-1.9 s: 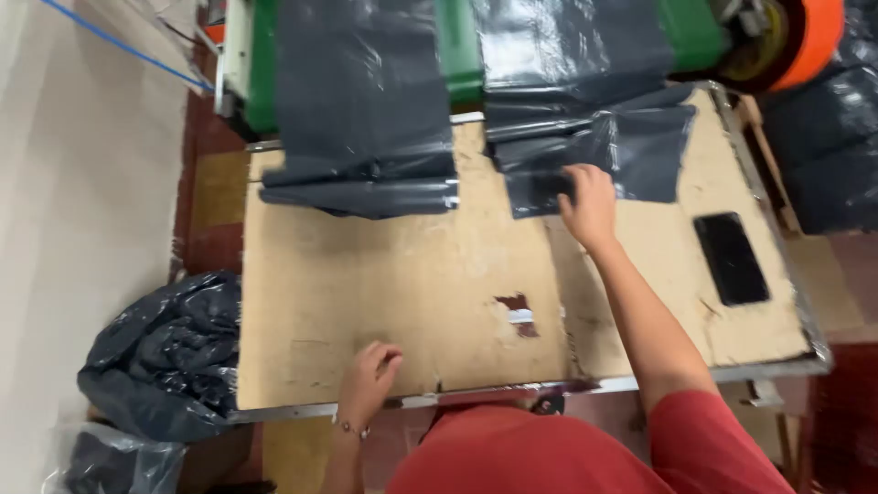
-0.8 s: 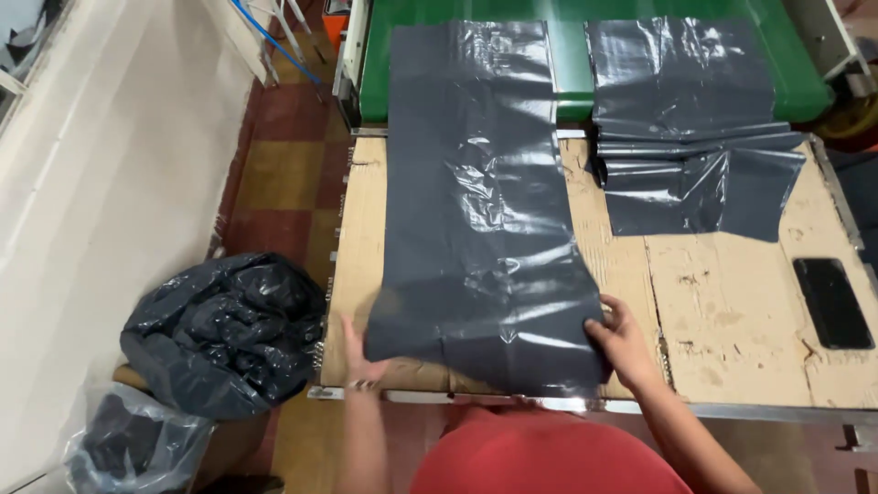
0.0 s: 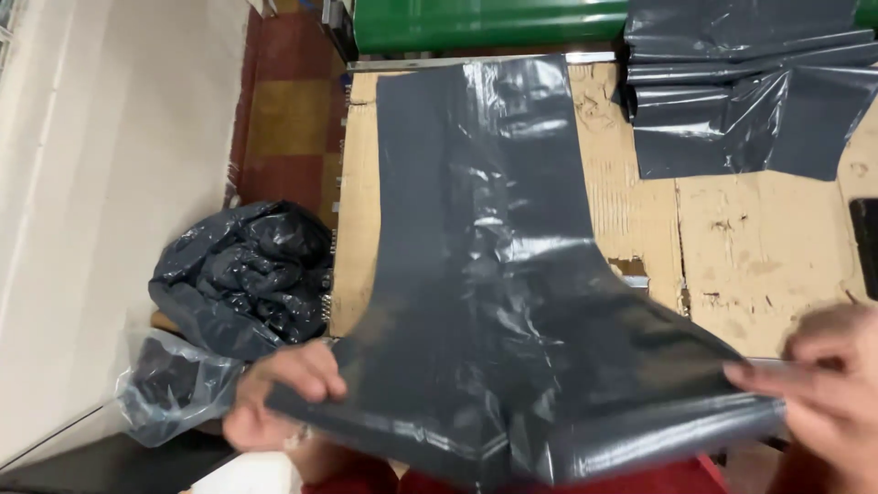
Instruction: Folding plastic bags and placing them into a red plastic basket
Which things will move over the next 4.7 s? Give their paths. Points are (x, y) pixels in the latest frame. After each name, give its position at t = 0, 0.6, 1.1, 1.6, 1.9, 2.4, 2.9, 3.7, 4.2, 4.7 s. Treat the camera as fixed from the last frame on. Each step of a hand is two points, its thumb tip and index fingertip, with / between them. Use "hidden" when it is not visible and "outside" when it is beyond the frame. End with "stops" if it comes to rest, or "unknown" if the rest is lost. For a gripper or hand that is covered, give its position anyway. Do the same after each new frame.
black plastic bag: (491, 274) (488, 186) (492, 180) (487, 183) (499, 222) (490, 243) (482, 247) (508, 261) (455, 276) (455, 276)
black plastic bag: (748, 85) (748, 85) (748, 85) (748, 85) (748, 85) (748, 85) (748, 85) (748, 85) (748, 85) (769, 67)
left hand: (247, 403)/(322, 397) (400, 157)/(376, 139) (474, 165)/(468, 142) (468, 159)/(475, 153) (375, 162)/(410, 166) (395, 222)/(373, 199) (465, 287)/(443, 242) (443, 276)/(441, 263) (513, 194)/(498, 177) (601, 115)/(588, 120)
right hand: (754, 357)/(731, 359) (560, 140)/(564, 130) (546, 118)/(580, 93) (539, 93)/(555, 66) (573, 211)/(578, 204) (598, 259)/(591, 266) (518, 238)/(523, 196) (542, 290)/(538, 305) (815, 169)/(824, 170) (829, 108)/(843, 117)

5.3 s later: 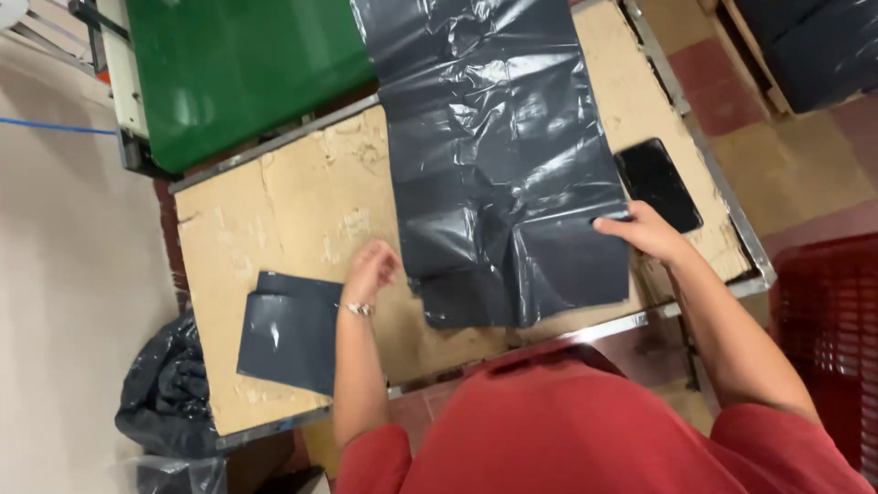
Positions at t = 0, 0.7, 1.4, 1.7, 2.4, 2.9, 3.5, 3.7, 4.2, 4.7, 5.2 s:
black plastic bag: (497, 158) (517, 226) (493, 280) (487, 189) (479, 161) (482, 150) (492, 215) (503, 223) (508, 224) (564, 233) (560, 227)
left hand: (387, 247)/(390, 251) (410, 253)/(421, 246) (373, 347)/(387, 344) (383, 172)/(381, 171) (390, 168)/(381, 175) (497, 172)/(487, 151) (383, 157)/(397, 159) (415, 208)/(401, 195) (472, 321)/(460, 321) (496, 189)/(504, 218) (506, 220)/(488, 211)
right hand: (595, 227)/(593, 218) (634, 225)/(630, 226) (736, 271)/(733, 253) (580, 76)/(584, 78) (521, 79)/(546, 45) (527, 68)/(556, 64) (583, 210)/(588, 205) (601, 217)/(595, 215) (497, 296)/(477, 271) (599, 288)/(586, 294) (607, 276)/(603, 286)

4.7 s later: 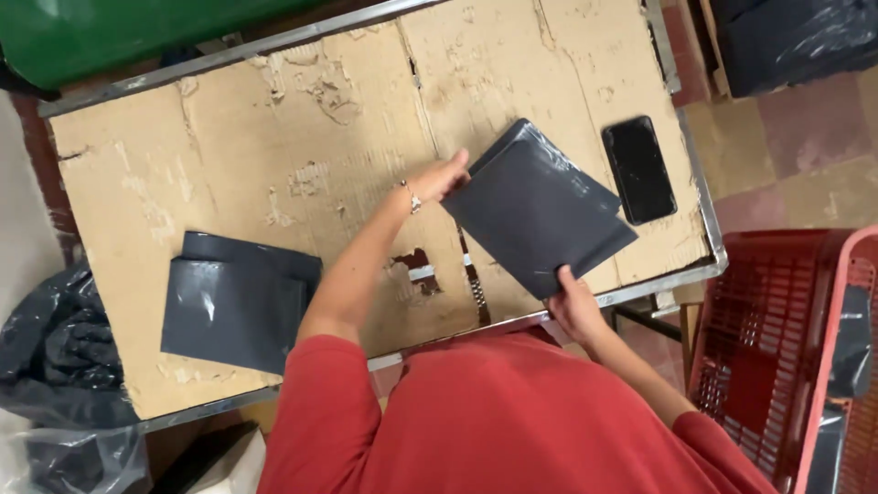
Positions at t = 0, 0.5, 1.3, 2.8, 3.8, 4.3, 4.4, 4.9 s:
black plastic bag: (239, 302) (239, 302) (242, 304) (230, 287) (698, 297) (770, 335) (804, 349) hidden
black plastic bag: (538, 206) (533, 201) (431, 260) (226, 286) (723, 316) (778, 335) (812, 349) hidden
left hand: (468, 151)/(470, 182) (474, 185)/(455, 173) (178, 288)/(147, 275) (216, 284)/(154, 270) (416, 378)/(405, 351) (378, 314)/(381, 308) (344, 299)/(348, 295) (218, 154)/(234, 162)
right hand: (561, 261)/(547, 266) (568, 248)/(561, 257) (469, 249)/(473, 247) (248, 378)/(217, 351) (761, 359)/(742, 366) (756, 354)/(752, 357) (768, 371)/(766, 379) (613, 159)/(629, 143)

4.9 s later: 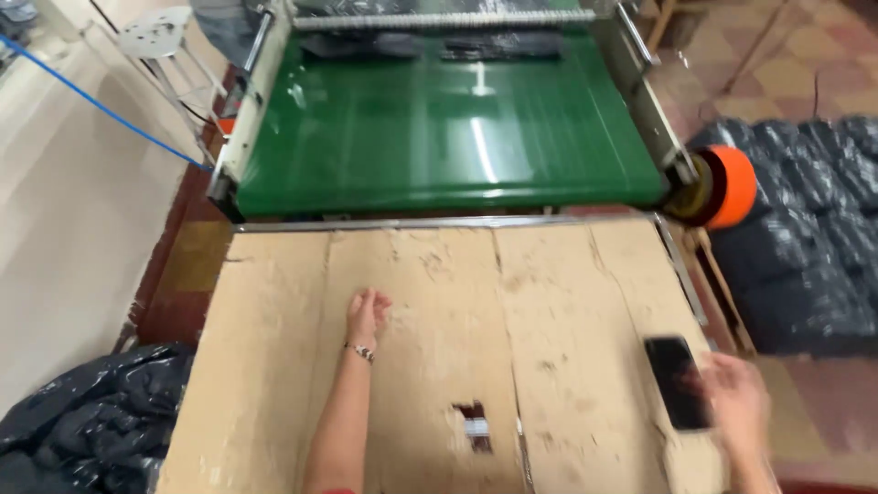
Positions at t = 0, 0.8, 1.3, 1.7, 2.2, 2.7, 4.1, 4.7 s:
black plastic bag: (362, 47) (328, 140) (304, 283) (300, 358) (294, 365) (284, 365) (340, 317) (354, 292)
black plastic bag: (502, 47) (519, 127) (560, 319) stops
left hand: (372, 285)/(378, 293) (344, 223)/(355, 228) (300, 420)/(301, 399) outside/(291, 481) (321, 444)/(317, 435) (323, 462)/(318, 459) (412, 419)/(354, 404) (399, 364)/(357, 366)
right hand: (694, 363)/(705, 354) (527, 213)/(524, 224) (488, 385)/(447, 388) (413, 417)/(427, 390) (399, 398)/(426, 387) (397, 403)/(422, 392) (369, 314)/(367, 319) (371, 331)/(369, 324)

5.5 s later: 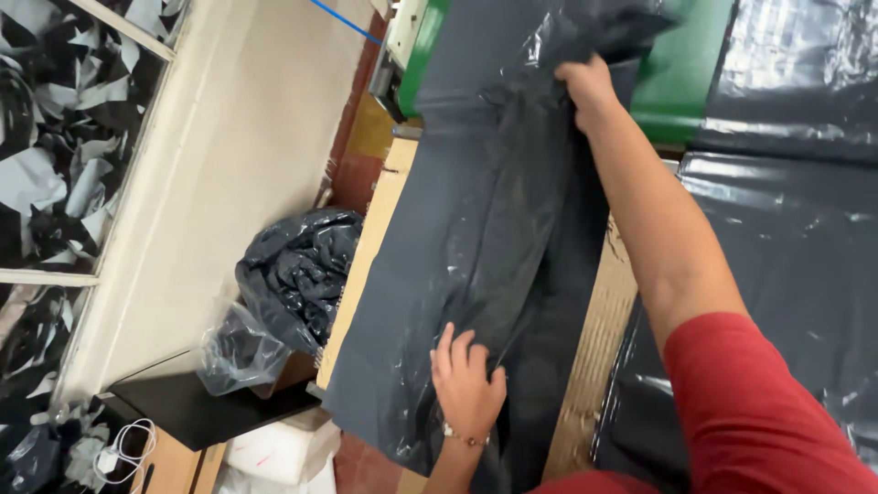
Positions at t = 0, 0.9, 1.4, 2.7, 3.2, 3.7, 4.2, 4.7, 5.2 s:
black plastic bag: (487, 240) (516, 219) (480, 298) (442, 335) (448, 314) (432, 324) (357, 424) (472, 277) (487, 273)
left hand: (494, 370)/(485, 360) (516, 354)/(508, 336) (360, 327)/(348, 321) (400, 380)/(397, 367) (397, 395)/(398, 385) (374, 392)/(374, 374) (228, 491)/(239, 492) (376, 203)/(387, 209) (416, 225)/(388, 208)
right hand: (558, 71)/(566, 60) (616, 60)/(669, 18) (544, 377)/(566, 345) (487, 429)/(494, 424) (519, 388)/(558, 396) (497, 366)/(537, 342) outside (573, 234)/(584, 231) (557, 193)/(570, 154)

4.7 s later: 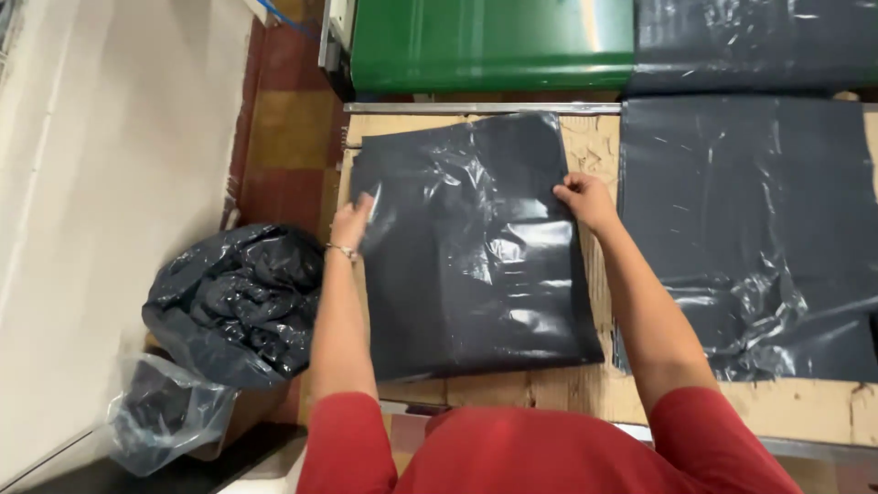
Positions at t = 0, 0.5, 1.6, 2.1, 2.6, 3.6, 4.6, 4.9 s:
black plastic bag: (473, 247) (475, 248) (469, 309) (488, 343) (457, 318) (465, 333) stops
black plastic bag: (752, 206) (752, 206) (752, 206) (752, 206) (752, 206) (679, 233) (708, 279) (721, 334)
left hand: (356, 191)/(360, 199) (402, 207)/(371, 193) (441, 327)/(414, 283) (456, 394)/(450, 388) (411, 310)/(396, 296) (715, 393)/(700, 329) outside outside
right hand: (555, 190)/(562, 186) (525, 158)/(532, 120) (489, 301)/(504, 258) (466, 430)/(460, 410) (616, 378)/(610, 368) outside outside outside

